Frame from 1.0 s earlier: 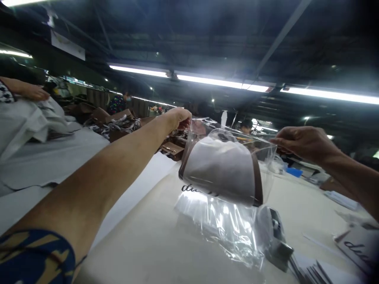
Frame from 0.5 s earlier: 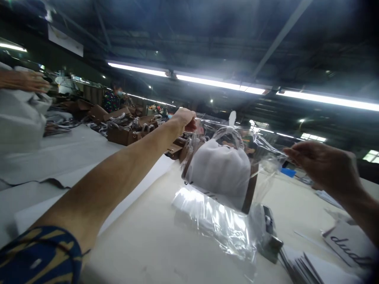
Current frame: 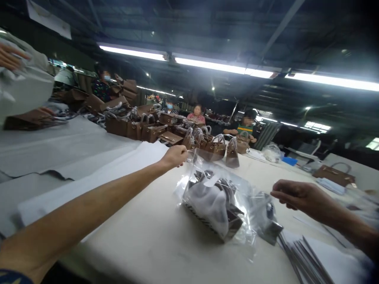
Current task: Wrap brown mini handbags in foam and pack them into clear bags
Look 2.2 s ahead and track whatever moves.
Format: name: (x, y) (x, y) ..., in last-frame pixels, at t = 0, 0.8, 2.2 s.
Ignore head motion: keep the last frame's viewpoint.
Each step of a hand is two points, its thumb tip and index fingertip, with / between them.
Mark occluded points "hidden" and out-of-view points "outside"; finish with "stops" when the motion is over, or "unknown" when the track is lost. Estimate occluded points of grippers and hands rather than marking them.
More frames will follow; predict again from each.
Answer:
foam-wrapped brown mini handbag: (213, 207) (217, 201) (208, 197)
clear plastic bag: (214, 197) (215, 208) (209, 192)
cardboard sheet: hidden (354, 273) (270, 144)
left hand: (189, 154)/(188, 156) (217, 190)/(221, 175) (224, 185)/(215, 182)
right hand: (268, 193)/(272, 194) (329, 270)/(340, 277) (293, 149)/(292, 146)

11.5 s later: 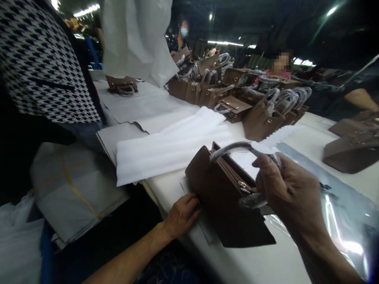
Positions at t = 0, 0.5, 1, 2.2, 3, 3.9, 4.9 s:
brown mini handbag: (228, 201) (225, 191) (223, 181) (223, 181) (223, 181) (228, 197) (257, 226)
white foam sheet: (252, 162) (252, 162) (281, 144) (268, 127) (264, 159) (217, 194) (291, 173)

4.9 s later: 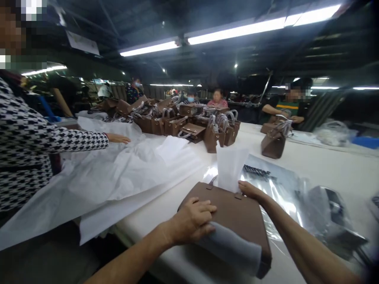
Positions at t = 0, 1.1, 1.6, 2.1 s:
brown mini handbag: (226, 222) (220, 216) (219, 214) (218, 214)
white foam sheet: (230, 170) (243, 171) (237, 204) (231, 205)
left hand: (214, 234)/(212, 228) (257, 156)/(247, 144) (243, 226)/(252, 221) (238, 234)/(247, 230)
right hand: (235, 183)/(238, 188) (236, 237)/(234, 234) (243, 226)/(239, 232) (261, 247)/(262, 252)

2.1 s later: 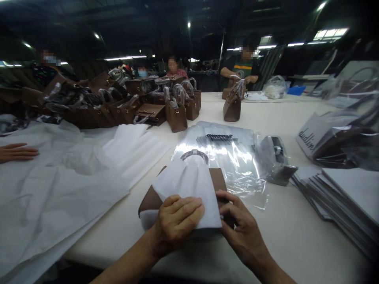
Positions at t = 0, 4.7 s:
brown mini handbag: (184, 197) (179, 206)
white foam sheet: (187, 189) (184, 199)
left hand: (194, 220)/(204, 211) (198, 235)/(208, 227)

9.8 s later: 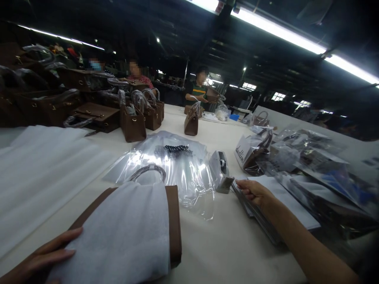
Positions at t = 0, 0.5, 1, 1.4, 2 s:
brown mini handbag: hidden (129, 237) (108, 264) (102, 268) (122, 248)
white foam sheet: hidden (126, 238) (105, 261) (98, 266) (104, 255)
piece of clear tape: (234, 181) (226, 200) outside outside outside
right hand: (238, 182)/(241, 185) (224, 200)/(229, 204) outside outside outside

